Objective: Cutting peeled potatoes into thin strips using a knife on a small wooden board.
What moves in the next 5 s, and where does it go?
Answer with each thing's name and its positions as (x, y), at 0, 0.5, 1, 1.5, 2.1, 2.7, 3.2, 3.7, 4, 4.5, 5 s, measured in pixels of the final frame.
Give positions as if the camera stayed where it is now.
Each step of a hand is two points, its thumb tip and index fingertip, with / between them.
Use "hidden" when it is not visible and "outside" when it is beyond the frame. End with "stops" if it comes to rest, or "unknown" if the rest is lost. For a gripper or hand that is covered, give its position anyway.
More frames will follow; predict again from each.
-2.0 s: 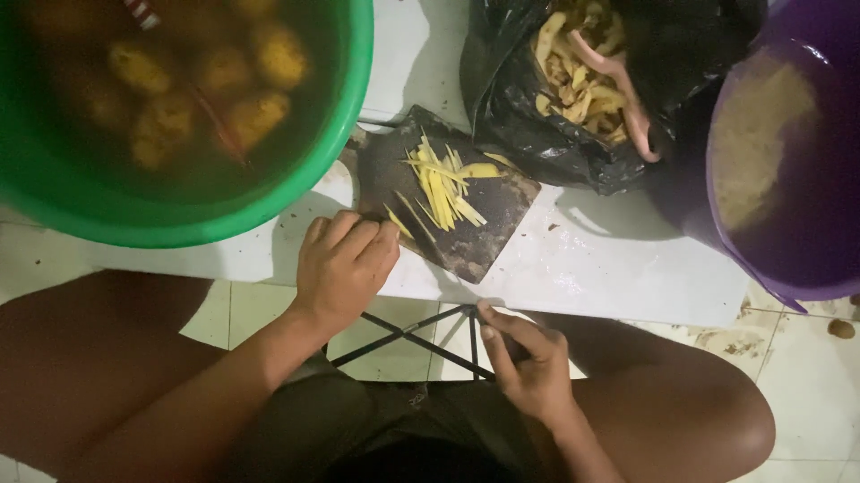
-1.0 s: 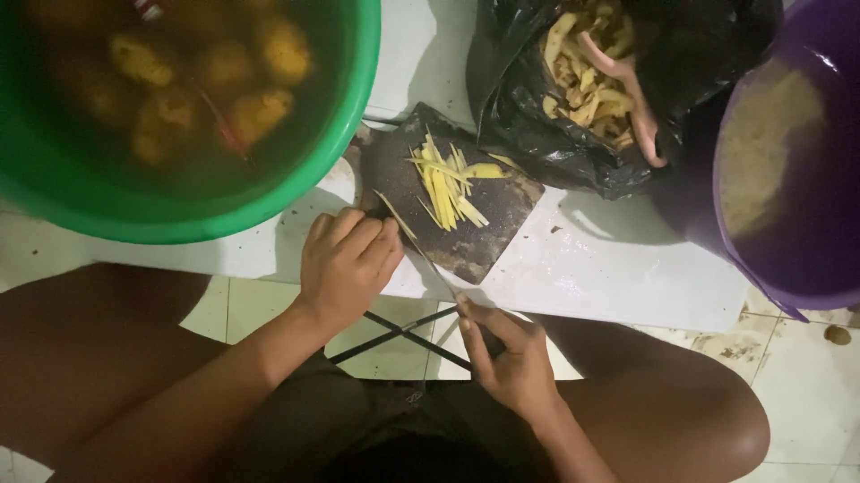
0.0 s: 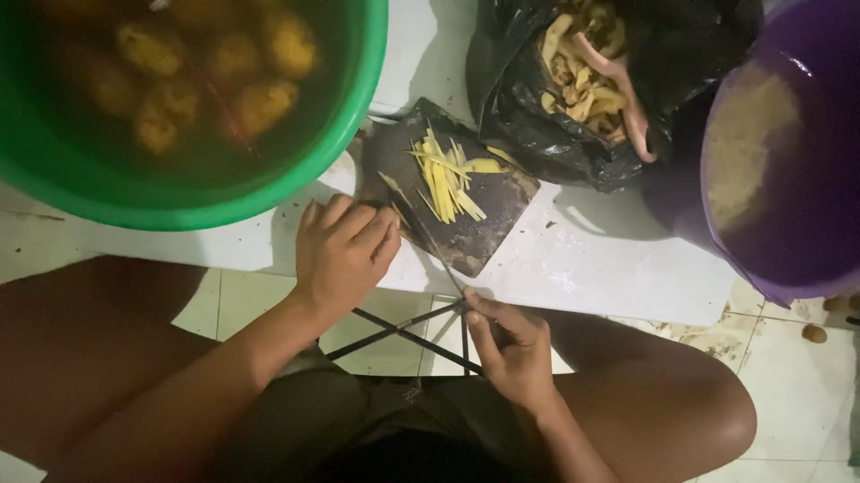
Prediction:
kitchen knife with dark handle: (445, 266) (439, 270) (446, 275) (488, 273) (492, 277) (488, 290) (508, 284) (545, 269) (541, 256) (518, 254) (515, 256)
left hand: (388, 212)/(386, 217) (386, 220)/(386, 215) (388, 217)/(389, 217) (409, 225)/(410, 210) (430, 239)/(433, 199) (432, 230)/(428, 217) (419, 188)/(415, 184) (419, 181)/(418, 179) (423, 186)/(415, 183) (401, 196)/(405, 196) (397, 217)/(386, 216)
right hand: (469, 319)/(466, 297) (460, 317)/(457, 301) (469, 325)/(465, 306) (495, 336)/(494, 319) (514, 316)/(508, 301) (516, 333)/(503, 315) (533, 337)/(526, 318) (549, 326)/(553, 305) (547, 313)/(552, 290) (525, 305)/(529, 279) (522, 302)/(527, 277)

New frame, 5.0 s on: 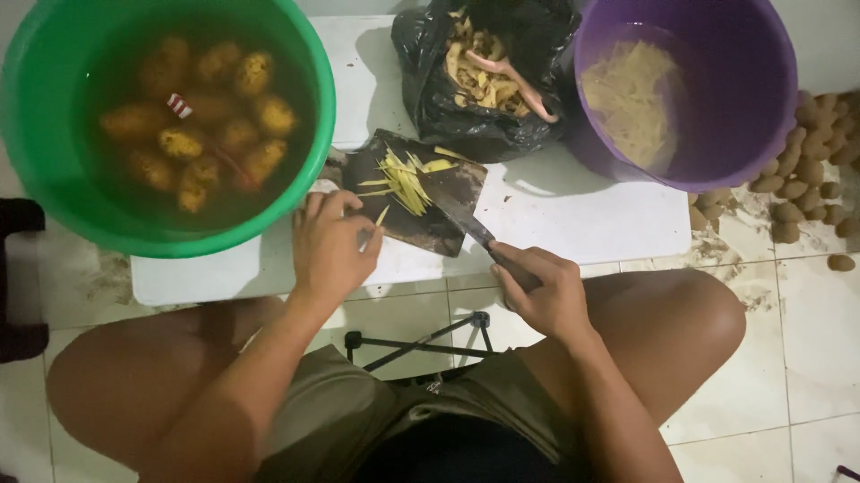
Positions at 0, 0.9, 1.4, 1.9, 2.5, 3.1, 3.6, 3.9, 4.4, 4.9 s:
kitchen knife with dark handle: (478, 233) (455, 254) (449, 255) (447, 258) (430, 259) (422, 254) (424, 255) (424, 252) (424, 258) (420, 260)
left hand: (379, 232)/(370, 235) (394, 247)/(389, 243) (399, 253)/(390, 244) (410, 262)/(392, 238) (384, 223)/(382, 208) (382, 220)/(376, 208) (378, 217)/(375, 206) (378, 219)/(378, 211) (379, 220)/(376, 220) (380, 222)/(380, 229)
right hand: (497, 270)/(494, 247) (476, 281)/(464, 257) (472, 283)/(461, 262) (469, 288)/(458, 267) (454, 289)/(441, 266) (450, 286)/(435, 264) (448, 287)/(437, 264) (450, 285)/(436, 264) (450, 287)/(438, 268) (445, 291)/(433, 271)

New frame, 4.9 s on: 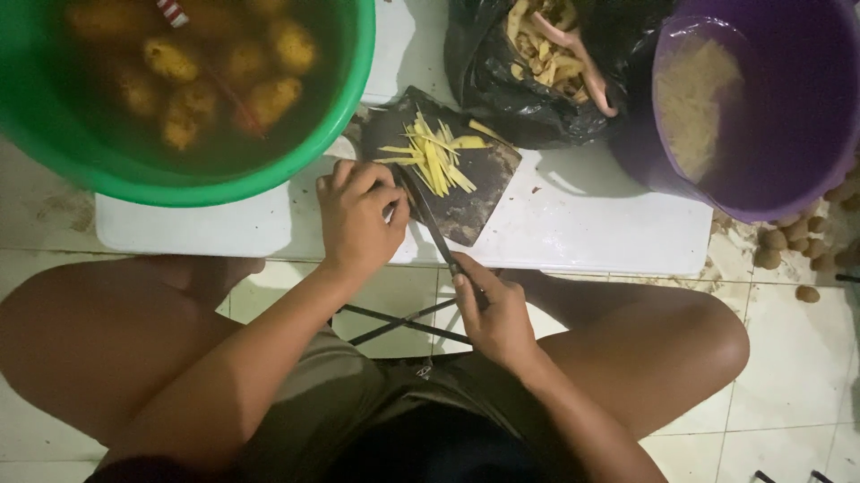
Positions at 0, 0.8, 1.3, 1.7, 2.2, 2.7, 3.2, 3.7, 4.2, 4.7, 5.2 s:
kitchen knife with dark handle: (439, 243) (449, 255) (469, 250) (519, 234) (511, 233) (511, 233) (473, 241) (498, 233) (489, 233) (447, 230) (442, 224)
long potato strip: hidden hidden hidden hidden hidden hidden (403, 178) (416, 202) (405, 193) stops
left hand: (402, 194)/(400, 201) (404, 193)/(404, 197) (405, 196)/(405, 195) (400, 168)/(403, 168) (414, 176)/(432, 169) (430, 165)/(433, 169) (387, 204)/(387, 195) (394, 193)/(412, 195) (403, 235)/(401, 217) (402, 211)/(401, 205) (402, 211)/(400, 203)
right hand: (462, 280)/(451, 257) (471, 308)/(466, 278) (491, 299)/(480, 271) (531, 276)/(522, 247) (529, 278)/(521, 248) (528, 275)/(519, 248) (502, 280)/(489, 257) (524, 278)/(510, 252) (513, 269)/(501, 242) (474, 251)/(460, 230) (471, 246)/(457, 232)

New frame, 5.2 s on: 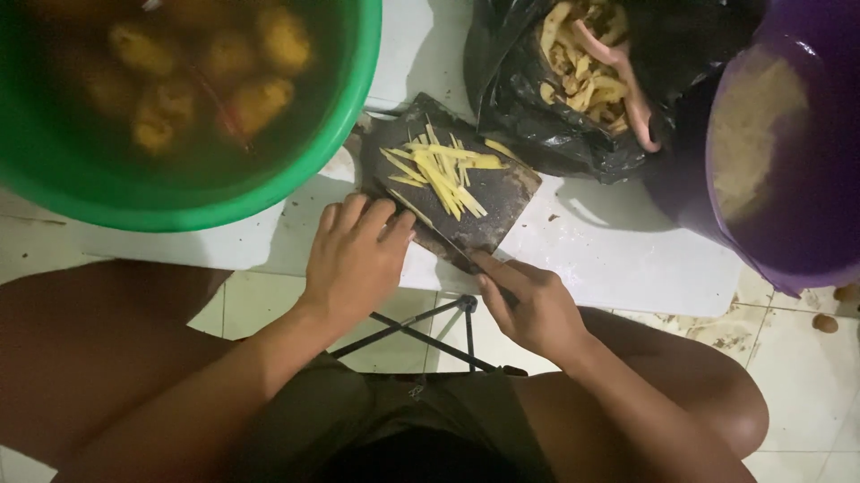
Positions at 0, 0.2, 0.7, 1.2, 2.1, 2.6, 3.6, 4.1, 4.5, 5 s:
kitchen knife with dark handle: (454, 247) (455, 247) (455, 246) (450, 248) (485, 267) (475, 266) (552, 234) (551, 235) (556, 233) (500, 271)
left hand: (411, 228)/(409, 218) (408, 234)/(408, 219) (416, 232)/(406, 226) (413, 234)/(411, 231) (426, 230)/(416, 228) (421, 228)/(411, 223) (432, 226)/(433, 223) (442, 177)/(455, 179) (449, 171)/(458, 178) (422, 220)/(417, 219)
right hand: (484, 277)/(470, 257) (487, 277)/(474, 258) (484, 278)/(471, 261) (485, 284)/(477, 270) (514, 298)/(501, 283) (501, 307)/(501, 281) (581, 269)/(567, 242) (586, 271)/(569, 245) (584, 272)/(568, 248) (537, 301)/(515, 286)

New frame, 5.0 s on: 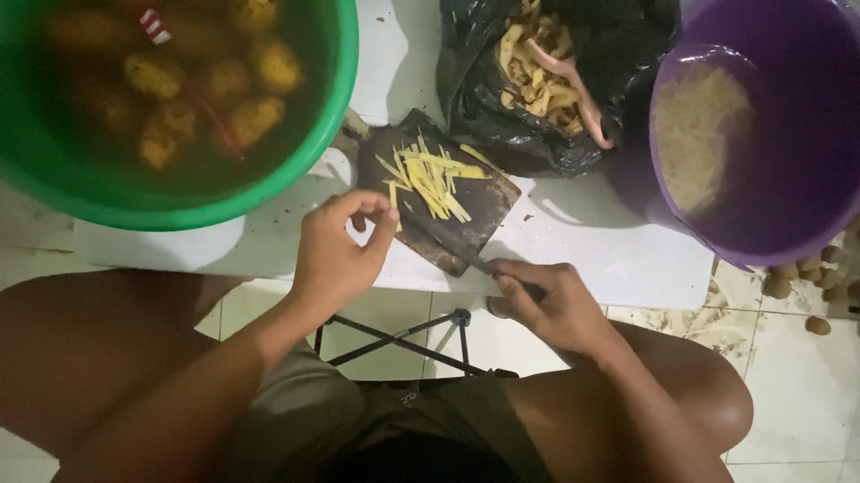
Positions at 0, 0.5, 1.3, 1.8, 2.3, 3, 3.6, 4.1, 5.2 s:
kitchen knife with dark handle: (470, 258) (472, 245) (435, 257) (430, 262) (430, 259) (446, 273) (438, 259) (436, 265) (432, 263)
thick potato strip: (394, 204) (388, 211) (393, 229) (393, 229) (390, 225) (385, 220) (389, 227) (389, 227) hidden
left hand: (394, 212)/(390, 212) (393, 218)/(399, 222) (383, 247)/(375, 248) (382, 248)/(373, 250) (385, 233)/(382, 237) (381, 250)/(392, 229) (390, 243)/(392, 240) stops
right hand: (505, 282)/(485, 272) (508, 272)/(495, 258) (466, 287)/(456, 272) (458, 290)/(450, 271) (458, 295)/(451, 268) (485, 320)/(479, 294) (469, 297)/(460, 272) (462, 297)/(455, 275) (459, 301)/(451, 274)

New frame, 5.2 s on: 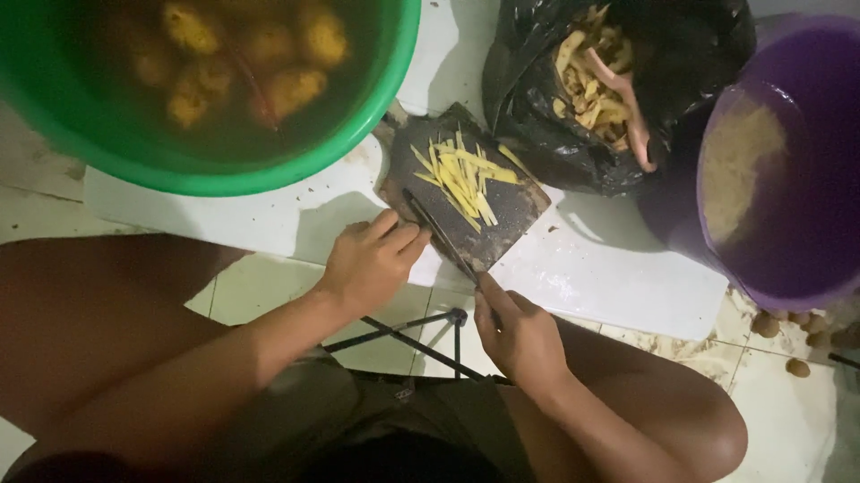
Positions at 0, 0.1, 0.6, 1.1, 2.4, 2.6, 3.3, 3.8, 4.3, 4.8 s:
kitchen knife with dark handle: (460, 259) (459, 258) (461, 261) (469, 267) (486, 250) (486, 262) (534, 255) (498, 275) (521, 258) (511, 250)
left hand: (421, 232)/(423, 235) (421, 231)/(424, 235) (420, 230)/(421, 235) (422, 229)/(423, 239) (408, 220)/(430, 205) (401, 206)/(416, 193) (422, 202)/(456, 179) (446, 183)/(451, 184) (463, 170)/(464, 175) (446, 179)/(454, 172)
right hand: (483, 301)/(478, 273) (482, 300)/(478, 273) (484, 302)/(479, 275) (493, 312)/(491, 285) (513, 294)/(508, 268) (516, 301)/(508, 281) (561, 294)/(555, 271) (534, 311)/(526, 287) (556, 295)/(544, 274) (538, 285)/(532, 266)

